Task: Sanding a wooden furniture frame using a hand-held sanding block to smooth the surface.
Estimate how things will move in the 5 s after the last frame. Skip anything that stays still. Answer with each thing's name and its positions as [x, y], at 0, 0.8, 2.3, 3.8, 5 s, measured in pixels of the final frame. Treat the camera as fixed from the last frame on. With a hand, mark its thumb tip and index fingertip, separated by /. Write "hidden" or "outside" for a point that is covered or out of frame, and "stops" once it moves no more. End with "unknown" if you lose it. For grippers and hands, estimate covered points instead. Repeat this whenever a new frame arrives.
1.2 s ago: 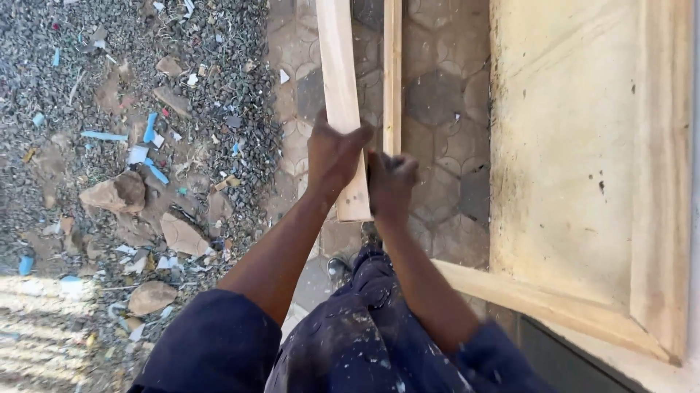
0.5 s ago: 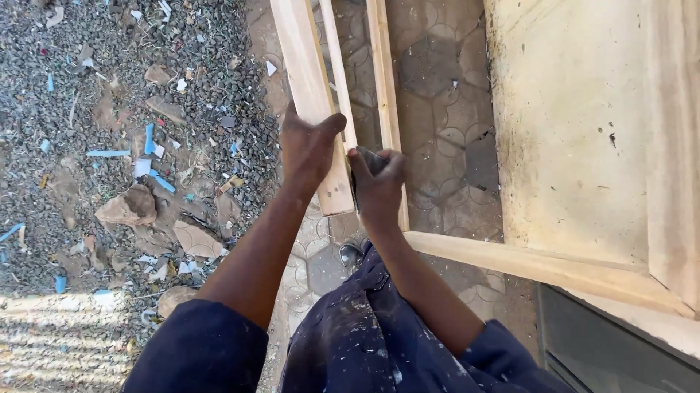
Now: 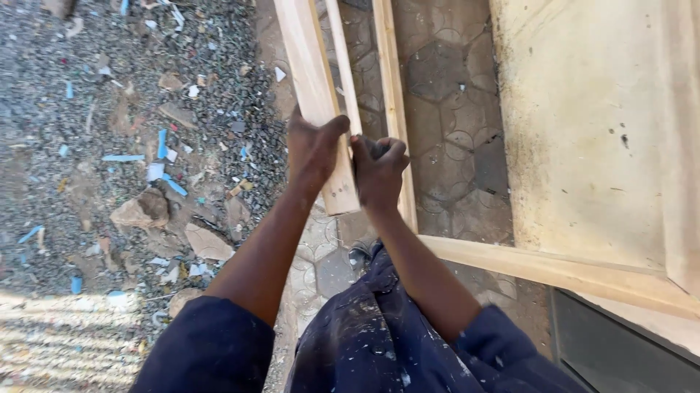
wooden furniture frame with wide plank: [315, 85] [318, 93] [286, 108] [266, 114] [250, 114]
dark folded sandpaper block: [372, 150] [376, 170] [343, 211] [307, 193] [290, 239]
left hand: [351, 117]/[326, 105] [354, 118]/[326, 105] [317, 134]/[292, 118] [288, 139]/[271, 126] [281, 141]/[260, 126]
right hand: [351, 137]/[382, 144] [358, 156]/[389, 162] [340, 220]/[341, 197] [316, 204]/[307, 174] [299, 245]/[282, 240]

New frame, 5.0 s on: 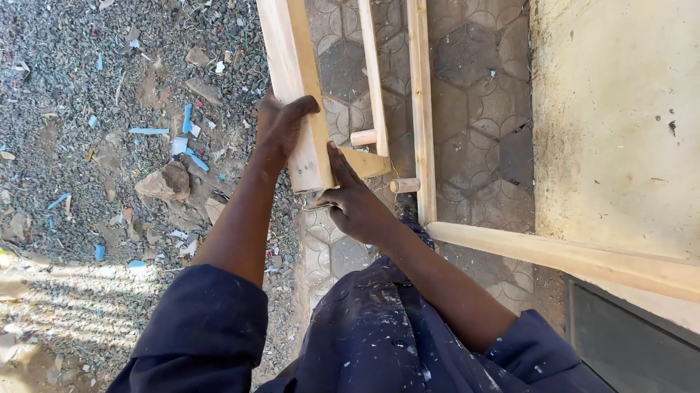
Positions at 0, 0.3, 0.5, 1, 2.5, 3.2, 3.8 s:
wooden furniture frame with wide plank: [295, 72] [295, 71] [294, 72] [293, 69] [316, 58] [350, 52] [354, 52]
dark folded sandpaper block: [325, 203] [317, 237] [317, 248] [316, 220] [333, 213] [359, 219] [365, 219]
left hand: [325, 100]/[303, 86] [325, 101]/[306, 82] [323, 105]/[305, 86] [322, 102]/[302, 88] [351, 94]/[326, 79] [383, 87]/[357, 72] [387, 92]/[348, 77]
right hand: [334, 210]/[316, 204] [328, 243]/[310, 236] [332, 253]/[311, 248] [327, 224]/[310, 220] [344, 217]/[323, 209] [369, 227]/[351, 216] [374, 227]/[356, 217]

